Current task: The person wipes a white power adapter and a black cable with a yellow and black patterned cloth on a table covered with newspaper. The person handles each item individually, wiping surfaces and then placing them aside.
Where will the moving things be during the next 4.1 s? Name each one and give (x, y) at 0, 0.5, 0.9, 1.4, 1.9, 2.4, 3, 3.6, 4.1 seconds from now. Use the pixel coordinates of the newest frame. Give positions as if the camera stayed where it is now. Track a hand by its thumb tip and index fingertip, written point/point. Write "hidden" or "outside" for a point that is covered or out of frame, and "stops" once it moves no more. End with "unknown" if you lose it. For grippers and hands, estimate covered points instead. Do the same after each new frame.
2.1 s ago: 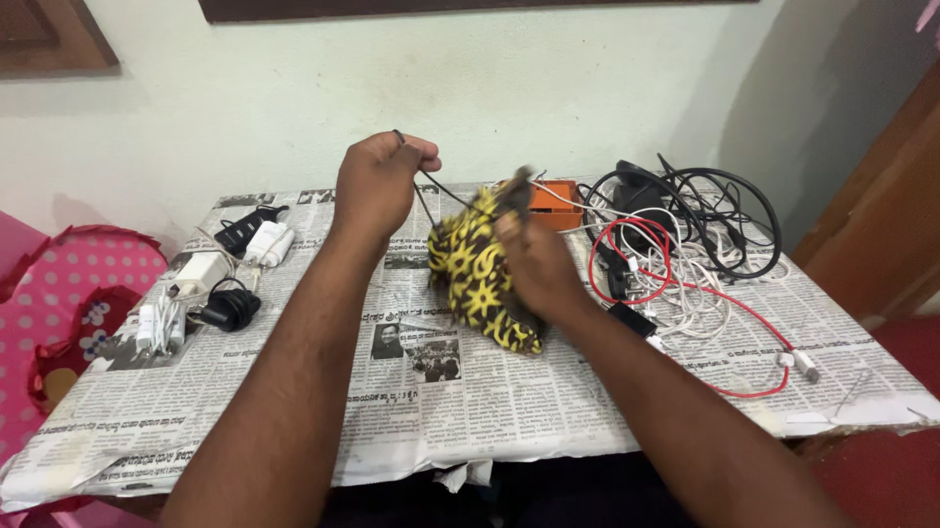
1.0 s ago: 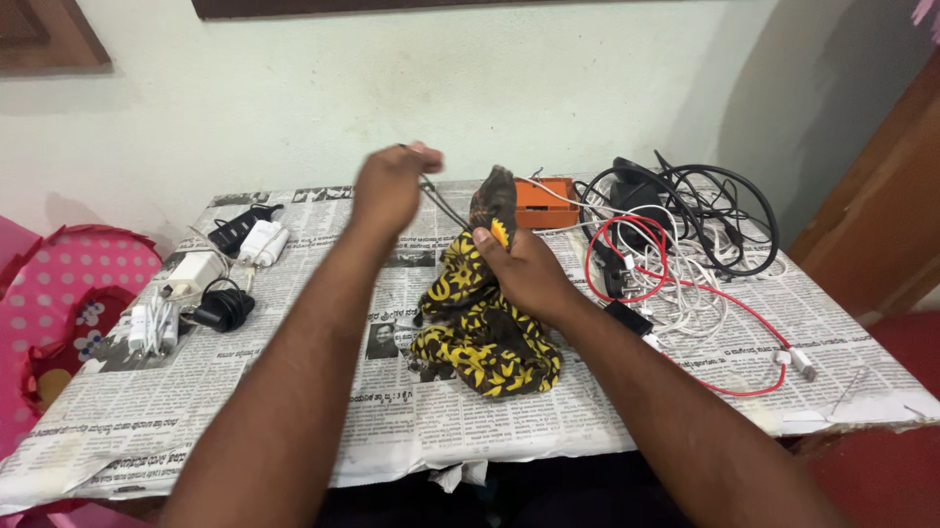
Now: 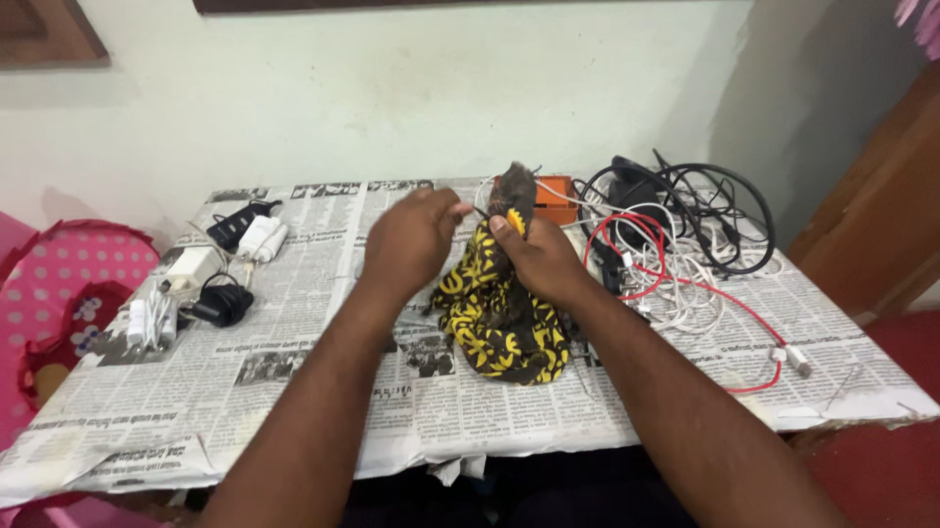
yellow and black patterned cloth: (499, 305) (514, 293) (492, 319) (504, 301) (503, 315) (506, 321) (514, 306) (513, 308) (507, 329)
short black cable: (477, 211) (432, 257) (512, 159) (477, 206) (438, 191) (423, 192) (440, 180) (348, 152) (457, 182)
left hand: (465, 211)/(457, 215) (434, 197)/(459, 194) (466, 193)/(480, 196) (482, 188)/(500, 185) (474, 184)/(497, 184) (390, 146)/(407, 140) (337, 182)/(414, 211) (343, 176)/(357, 191) (439, 192)/(442, 220)
right hand: (496, 221)/(497, 245) (558, 186)/(543, 202) (482, 250)/(474, 249) (557, 195)/(511, 189) (491, 215)/(486, 209) (483, 227)/(479, 247) (538, 194)/(539, 194) (543, 205)/(545, 208) (493, 230)/(500, 176)

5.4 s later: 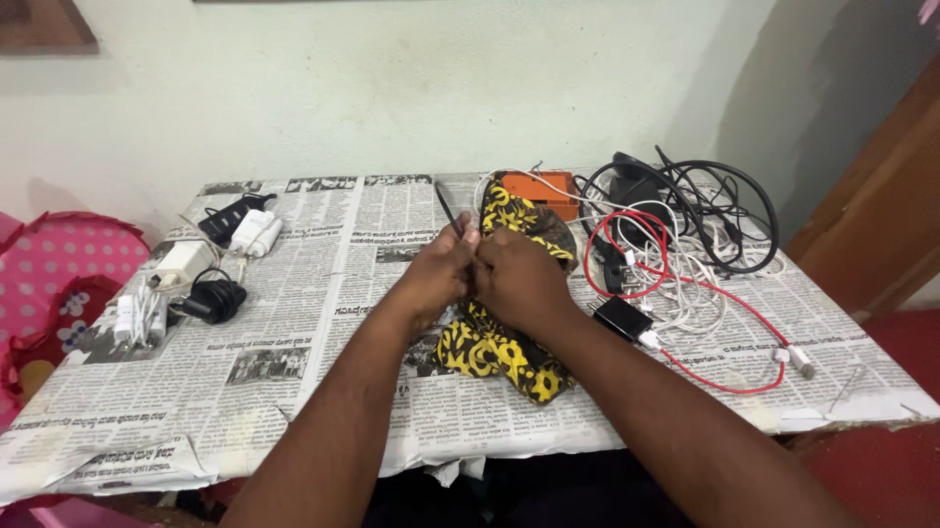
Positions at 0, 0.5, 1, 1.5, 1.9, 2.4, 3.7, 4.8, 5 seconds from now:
yellow and black patterned cloth: (507, 340) (507, 317) (492, 254) (448, 280) (467, 275) (464, 280) (475, 309) (489, 306) (489, 306)
short black cable: (449, 213) (406, 229) (442, 218) (412, 209) (424, 210) (440, 212) (410, 231) (417, 240) (416, 238)
left hand: (469, 233)/(480, 224) (419, 227)/(427, 215) (458, 252)/(470, 228) (426, 230)/(456, 229) (436, 223)/(478, 239) (430, 217)/(475, 233) (374, 193)/(410, 181) (380, 202)/(415, 190) (384, 201)/(421, 196)
right hand: (470, 258)/(479, 256) (477, 277)/(509, 205) (511, 215)/(514, 185) (460, 279)/(451, 250) (471, 267)/(463, 245) (488, 245)/(481, 223) (488, 257)/(481, 241) (450, 265)/(449, 221) (444, 298)/(447, 253)

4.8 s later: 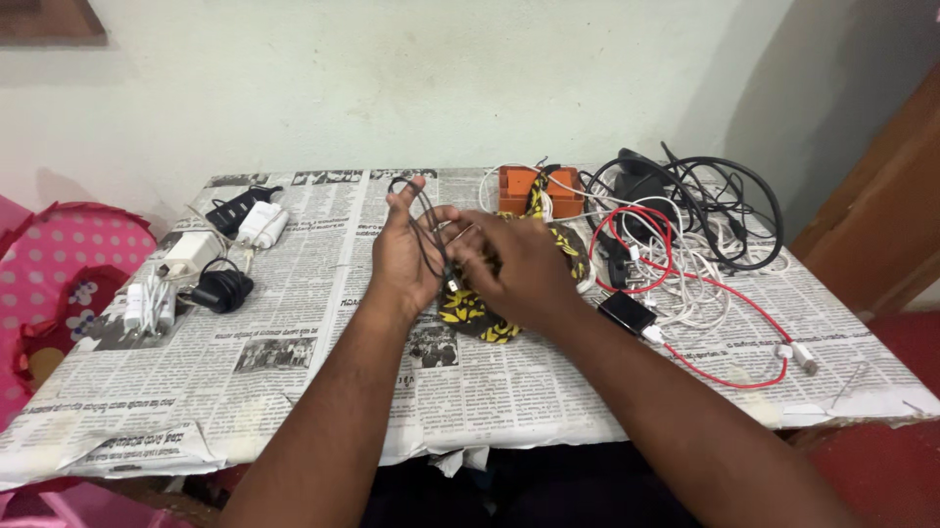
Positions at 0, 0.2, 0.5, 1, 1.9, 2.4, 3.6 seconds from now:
short black cable: (423, 232) (422, 230) (428, 214) (422, 205) (454, 194) (465, 199) (475, 208)
left hand: (387, 193)/(421, 182) (391, 192)/(427, 188) (429, 207)/(449, 209) (447, 206)/(453, 216) (467, 224)/(475, 224) (456, 211)/(478, 223) (460, 230)/(479, 231)
right hand: (456, 256)/(455, 212) (450, 289)/(453, 245) (470, 257)/(468, 239) (472, 247)/(469, 236) (488, 235)/(482, 227) (482, 240)/(483, 230) (476, 261)/(461, 236)

